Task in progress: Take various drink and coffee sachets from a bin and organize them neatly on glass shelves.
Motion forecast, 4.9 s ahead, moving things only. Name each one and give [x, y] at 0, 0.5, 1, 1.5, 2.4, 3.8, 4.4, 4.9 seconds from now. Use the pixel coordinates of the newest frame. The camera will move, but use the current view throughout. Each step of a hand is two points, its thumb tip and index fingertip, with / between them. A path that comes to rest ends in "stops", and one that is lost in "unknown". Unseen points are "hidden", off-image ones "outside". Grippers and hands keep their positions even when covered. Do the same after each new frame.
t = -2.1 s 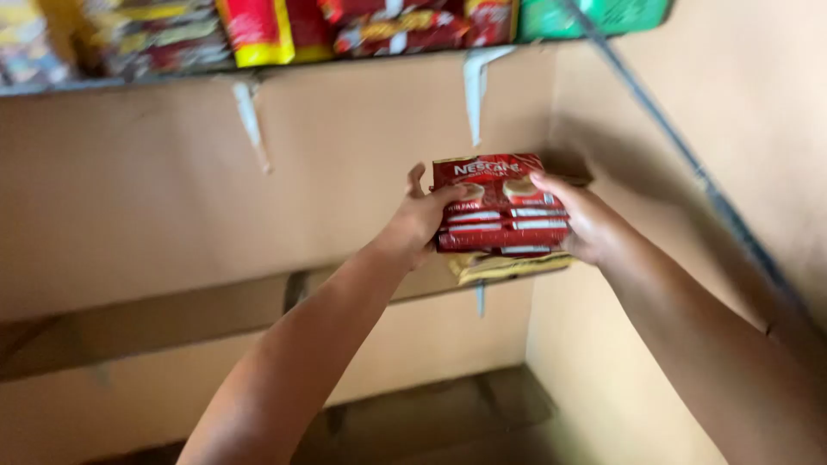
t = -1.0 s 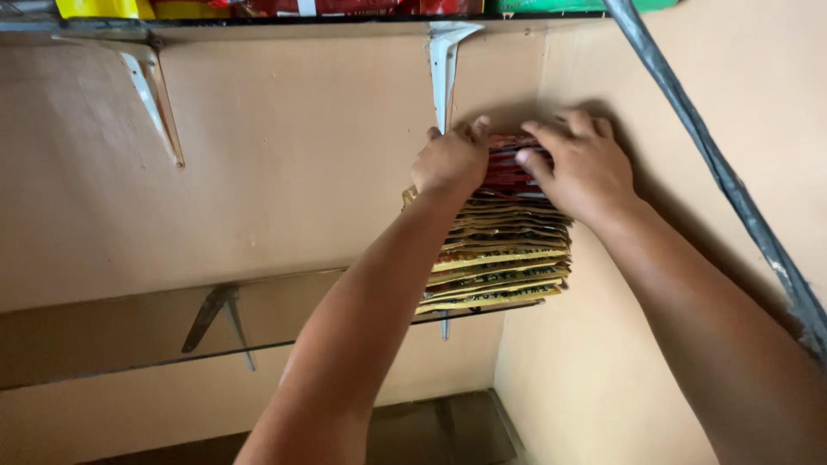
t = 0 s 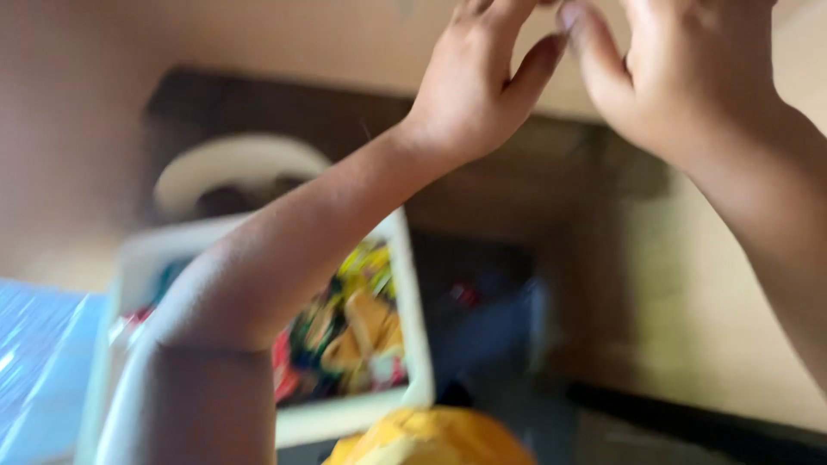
red Nescafe twin-pack sachet: hidden [306, 247] [306, 247] [319, 276] [355, 200] outside outside hidden
strip of red Crispy Fry packets: [284, 368] [284, 368] [284, 368] [301, 348] [270, 370] stops
left hand: [555, 41]/outside [346, 265]/[347, 258] [334, 343]/[328, 329] [324, 322]/[323, 304] [342, 204]/[348, 180] outside outside [506, 72]/outside
right hand: [557, 69]/[561, 37] [361, 283]/[356, 264] [347, 280]/[341, 249] [344, 301]/[333, 278] [404, 212]/[409, 177] unknown

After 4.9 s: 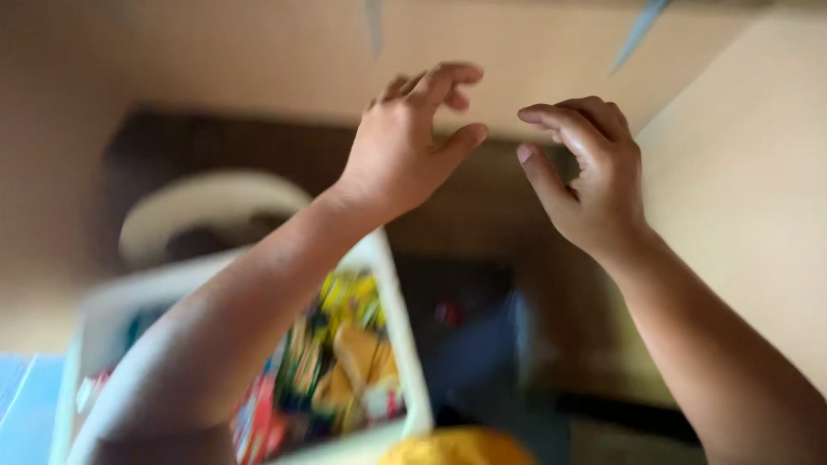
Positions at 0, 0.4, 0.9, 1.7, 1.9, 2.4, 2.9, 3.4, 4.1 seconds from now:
strip of green Milo sachets: [302, 362] [302, 362] [302, 362] [352, 361] [328, 345] [297, 255] [202, 228] [286, 229] [233, 215]
yellow cloth: [359, 368] [359, 368] [413, 387] [420, 390] [397, 386] [294, 446] stops
left hand: [474, 129]/[466, 66] [331, 359]/[329, 339] [315, 432]/[308, 405] [362, 362]/[368, 353] [328, 350]/[342, 331] [286, 276]/[283, 228] [159, 235]/[104, 188] [253, 342]/[239, 279] [238, 213]/[234, 210]
right hand: [522, 151]/[523, 124] [342, 358]/[335, 338] [401, 410]/[387, 392] [403, 418]/[395, 406] [406, 373]/[401, 359] [349, 334]/[366, 255] [340, 310]/[337, 285] [344, 179]/[308, 144] [310, 171]/[274, 144]

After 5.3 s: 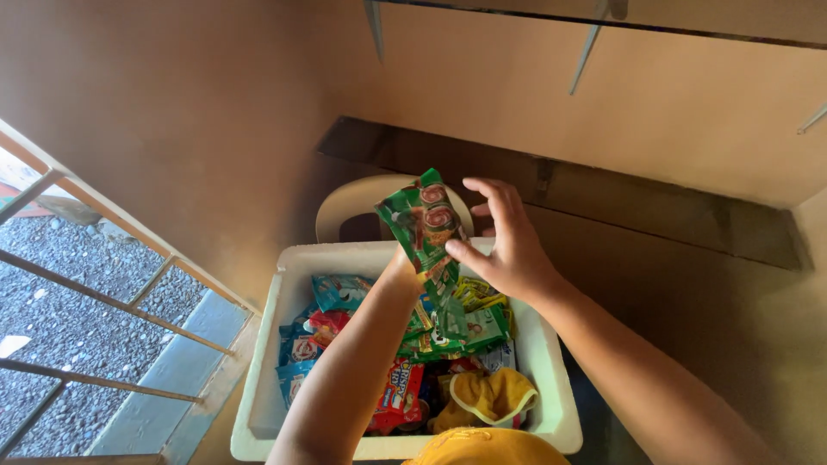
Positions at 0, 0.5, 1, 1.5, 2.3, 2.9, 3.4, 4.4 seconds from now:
strip of green Milo sachets: [430, 239] [482, 242] [445, 244] [465, 236] [539, 208] [496, 244] [551, 224] [510, 253]
left hand: [438, 204]/[450, 206] [481, 279]/[485, 293] [438, 236]/[451, 241] [431, 207]/[439, 215] [483, 276]/[480, 265] [484, 226]/[470, 226] [487, 274]/[488, 261] [491, 233]/[480, 229]
right hand: [448, 253]/[464, 188] [512, 184]/[506, 181] [527, 226]/[514, 218] [480, 225]/[476, 217] [575, 148]/[583, 137] [548, 208]/[510, 206] [583, 185]/[601, 180] [523, 237]/[533, 222]

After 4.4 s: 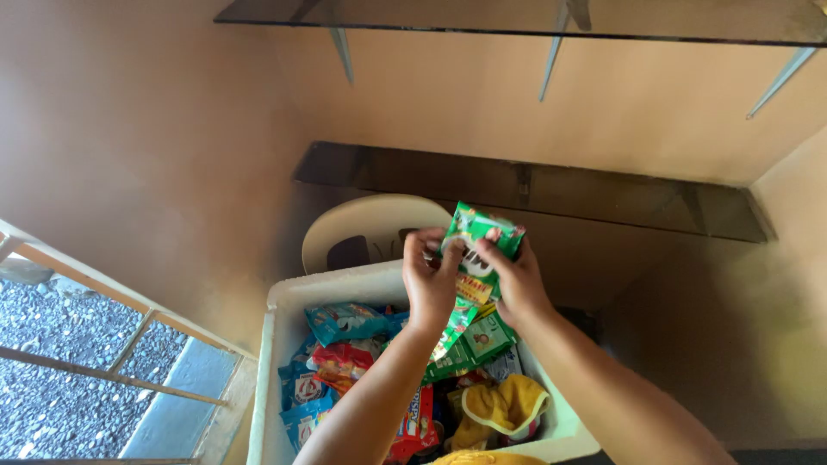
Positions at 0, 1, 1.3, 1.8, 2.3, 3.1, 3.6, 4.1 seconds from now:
strip of green Milo sachets: [478, 258] [496, 259] [501, 251] [546, 228] [502, 260] [528, 242] [517, 267] [487, 260]
left hand: [457, 242]/[447, 239] [481, 233]/[463, 226] [478, 224]/[462, 218] [474, 278]/[473, 271] [478, 218]/[466, 211] [481, 299]/[477, 281] [483, 265]/[476, 252] [468, 211]/[457, 194]
right hand: [488, 242]/[495, 226] [533, 229]/[511, 219] [503, 234]/[519, 206] [584, 182]/[613, 162] [512, 241]/[533, 205] [561, 210]/[571, 197] [546, 221]/[585, 176] [540, 214]/[522, 188]

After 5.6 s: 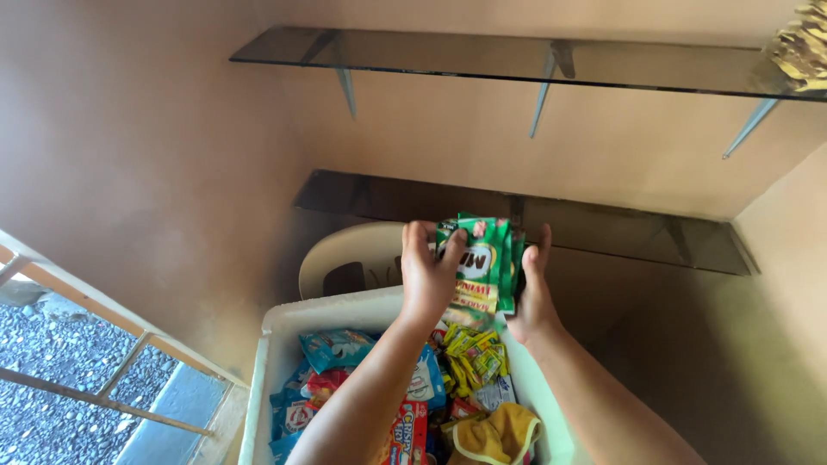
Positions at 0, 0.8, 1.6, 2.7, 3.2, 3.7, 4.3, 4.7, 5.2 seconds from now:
strip of green Milo sachets: [478, 269] [506, 243] [515, 247] [680, 68] [710, 51] [708, 63] [709, 53] [700, 54] [739, 35]
left hand: [463, 234]/[440, 236] [451, 320]/[438, 289] [502, 241]/[478, 223] [670, 91]/[631, 62] [672, 27]/[648, 44] [680, 49]/[658, 9] [687, 94]/[680, 11] [674, 92]/[659, 6] [641, 126]/[640, 87]
right hand: [530, 254]/[546, 231] [543, 235]/[512, 226] [544, 253]/[573, 223] [692, 68]/[779, 13] [721, 1]/outside [728, 44]/[730, 6] [739, 67]/[724, 43] [726, 76]/[729, 31] [662, 113]/[659, 89]

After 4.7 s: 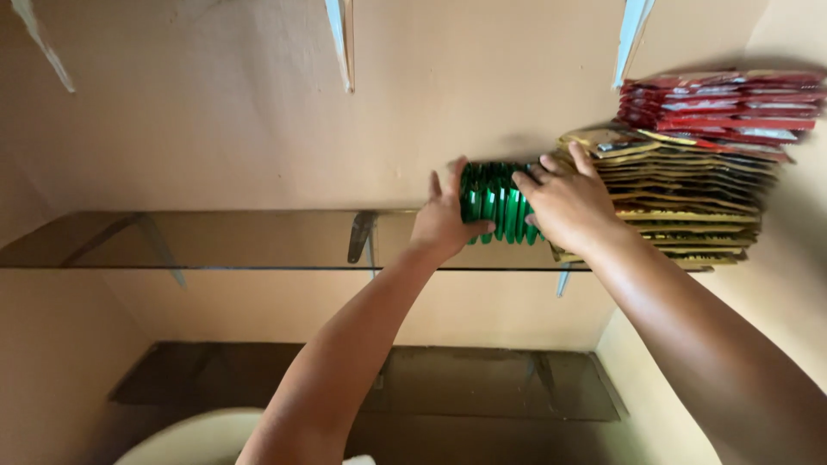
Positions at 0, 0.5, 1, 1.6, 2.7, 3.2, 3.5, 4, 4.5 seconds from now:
left hand: [492, 232]/[457, 157] [449, 284]/[434, 246] outside outside outside outside outside outside outside
right hand: [530, 218]/[520, 178] [455, 278]/[441, 256] outside outside outside outside outside outside outside

